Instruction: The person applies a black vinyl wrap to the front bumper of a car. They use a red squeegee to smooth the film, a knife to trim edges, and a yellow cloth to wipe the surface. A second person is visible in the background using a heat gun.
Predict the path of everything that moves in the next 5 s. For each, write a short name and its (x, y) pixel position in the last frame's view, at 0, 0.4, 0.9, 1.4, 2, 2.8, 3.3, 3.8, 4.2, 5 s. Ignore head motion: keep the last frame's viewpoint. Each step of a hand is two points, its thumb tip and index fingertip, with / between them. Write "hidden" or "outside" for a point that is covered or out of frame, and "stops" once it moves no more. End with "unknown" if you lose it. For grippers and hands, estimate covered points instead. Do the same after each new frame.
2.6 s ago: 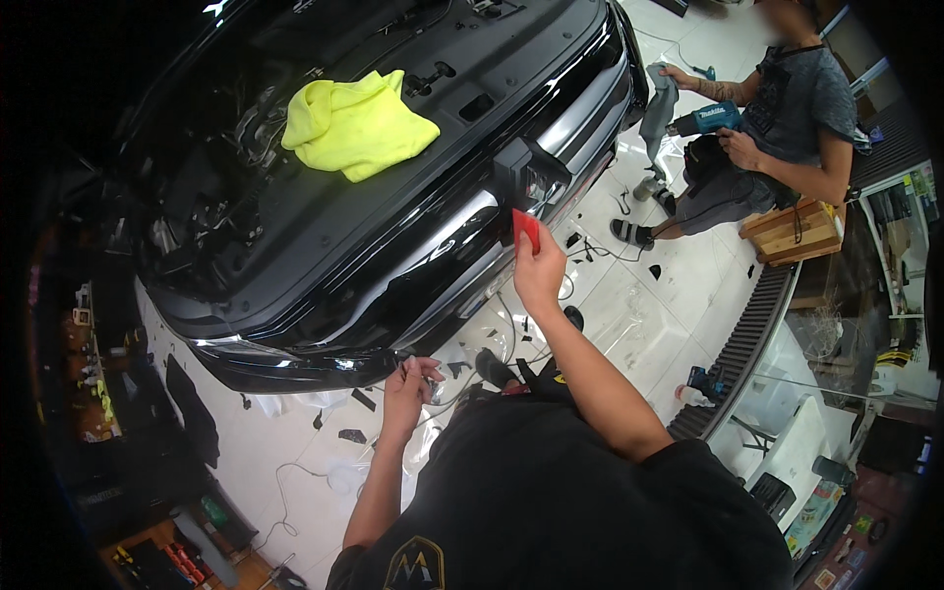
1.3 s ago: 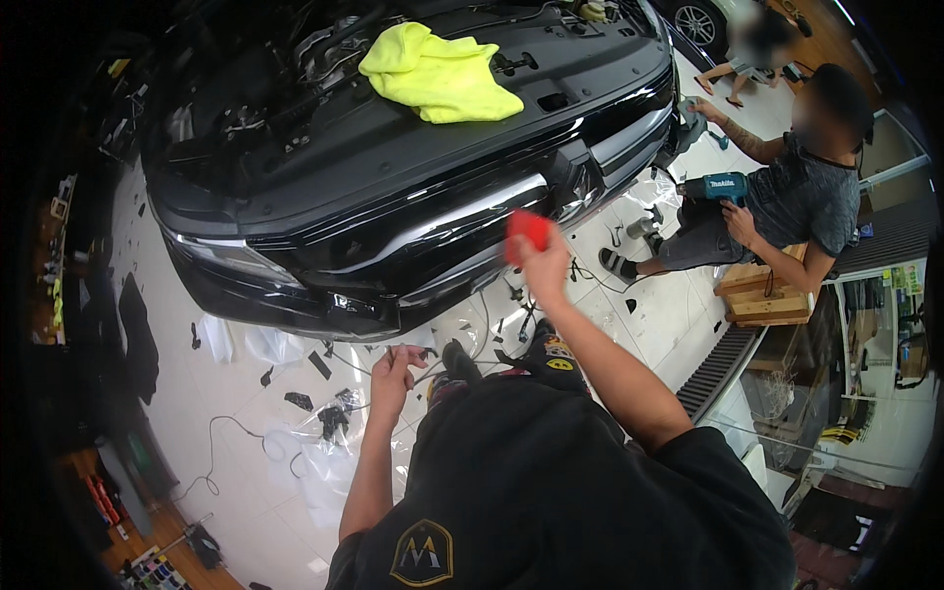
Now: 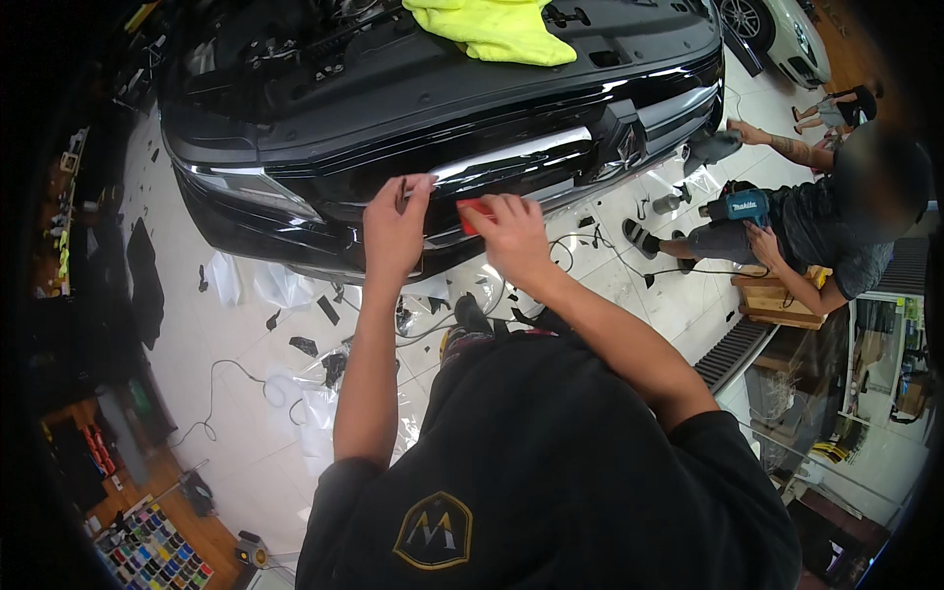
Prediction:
red squeegee: (474, 217) (530, 188) (443, 263) (381, 348) (411, 330) (335, 322) (367, 317) (381, 344) (376, 355) (361, 335)
yellow microfiber cloth: (490, 25) (490, 25) (490, 25) (498, 1) (626, 319) (597, 306) (553, 277) (552, 210) (561, 207) (488, 259)
slim trimming knife: (403, 193) (359, 239) (396, 276) (344, 368) (363, 346) (293, 334) (324, 320) (340, 354) (340, 366) (324, 339)
left hand: (424, 185)/(429, 186) (388, 231)/(394, 228) (431, 272)/(427, 252) (367, 349)/(364, 347) (394, 329)/(392, 330) (316, 320)/(319, 320) (352, 310)/(352, 309) (366, 342)/(366, 342) (358, 356)/(357, 353) (346, 331)/(348, 329)
right hand: (490, 230)/(470, 206) (552, 200)/(531, 176) (453, 271)/(447, 253) outside (645, 278)/(617, 268) (664, 351)/(676, 336) (582, 212)/(564, 223) (582, 161)/(569, 173) (586, 164)/(572, 168) (519, 195)/(505, 200)

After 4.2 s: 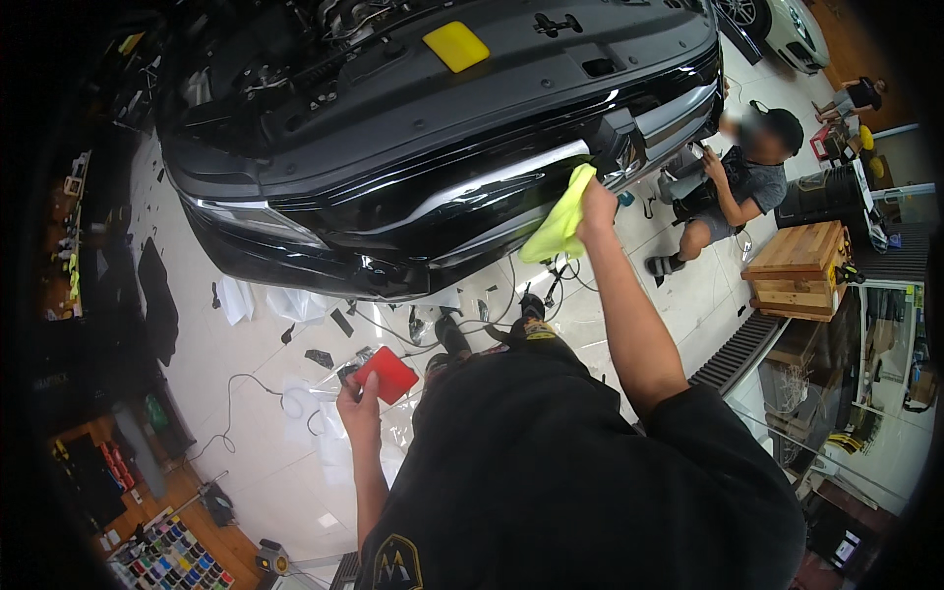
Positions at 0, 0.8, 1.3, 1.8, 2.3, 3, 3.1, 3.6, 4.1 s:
red squeegee: (386, 375) (371, 356) (351, 374) (346, 372) (346, 384) (396, 340) (426, 344) (496, 374) (511, 363)
yellow microfiber cloth: (561, 218) (488, 277) (428, 260) (386, 279) (398, 341) (617, 305) (606, 311) (629, 320) (637, 285)
slim trimming knife: (352, 386) (336, 361) (319, 381) (314, 378) (316, 390) (359, 341) (389, 348) (464, 378) (481, 367)
left hand: (369, 376)/(368, 373) (356, 353)/(359, 351) (335, 369)/(337, 369) (332, 368)/(335, 367) (334, 378)/(338, 377) (384, 337)/(383, 334) (413, 339)/(408, 337) (486, 366)/(482, 365) (503, 358)/(495, 358)
right hand: (583, 174)/(570, 178) (517, 211)/(504, 217) (455, 221)/(438, 232) (385, 244)/(371, 249) (447, 299)/(435, 313) (641, 298)/(629, 296) (634, 309)/(629, 309) (657, 296)/(652, 296) (647, 299)/(637, 303)

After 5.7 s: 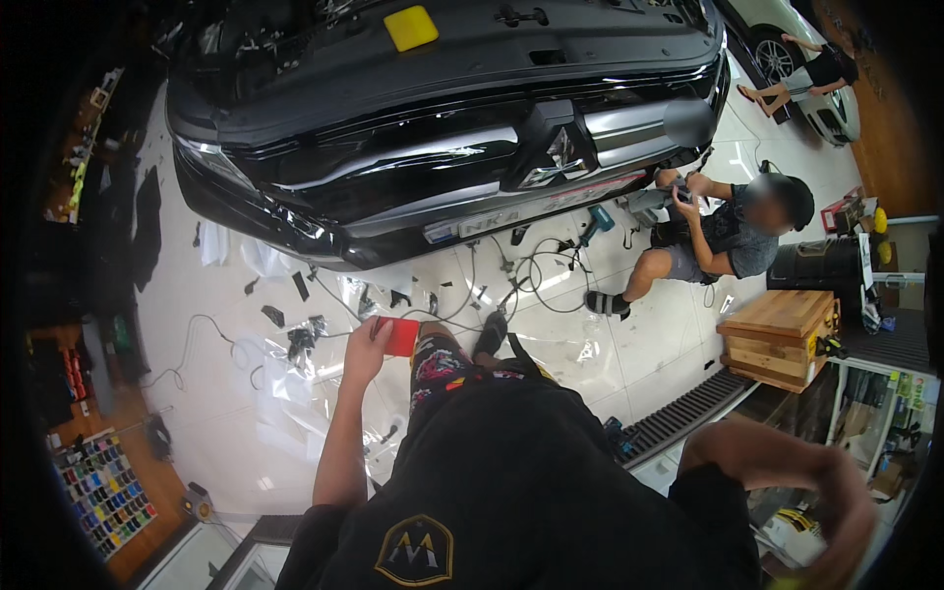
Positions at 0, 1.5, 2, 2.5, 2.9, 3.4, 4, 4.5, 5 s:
red squeegee: (395, 336) (392, 319) (384, 306) (404, 328) (387, 339) (373, 348) (311, 250) (295, 251) (297, 246)
slim trimming knife: (373, 327) (285, 284) (264, 259) (258, 249) (262, 229) (267, 211) (257, 215) (252, 229) (253, 228)
left hand: (388, 325)/(385, 329) (292, 266)/(287, 262) (262, 240)/(258, 239) (266, 229)/(260, 225) (273, 219)/(262, 218) (278, 212)/(266, 212) (266, 217)/(255, 211) (262, 228)/(246, 224) (262, 227)/(247, 223)
right hand: (789, 589)/outside (408, 321)/(397, 309) (392, 295)/(384, 293) (407, 315)/(401, 322) (397, 338)/(382, 344) (386, 344)/(371, 345) (311, 260)/(309, 239) (295, 260)/(300, 243) (299, 255)/(304, 237)

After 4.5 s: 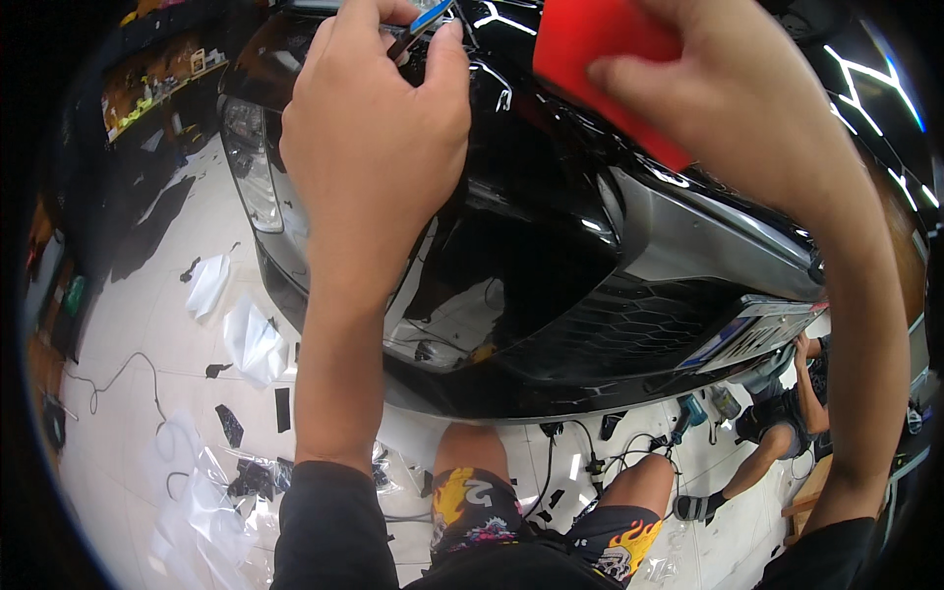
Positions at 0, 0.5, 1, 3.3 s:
red squeegee: (608, 66) (633, 56) (684, 83) (726, 530)
slim trimming knife: (419, 28) (418, 31) (390, 48) (298, 25)
left hand: (461, 28)/(409, 17) (455, 31)/(409, 23) (437, 34)/(390, 20) (346, 36)/(324, 27)
right hand: (636, 60)/(642, 58) (670, 50)/(666, 56) (716, 86)/(707, 85) unknown

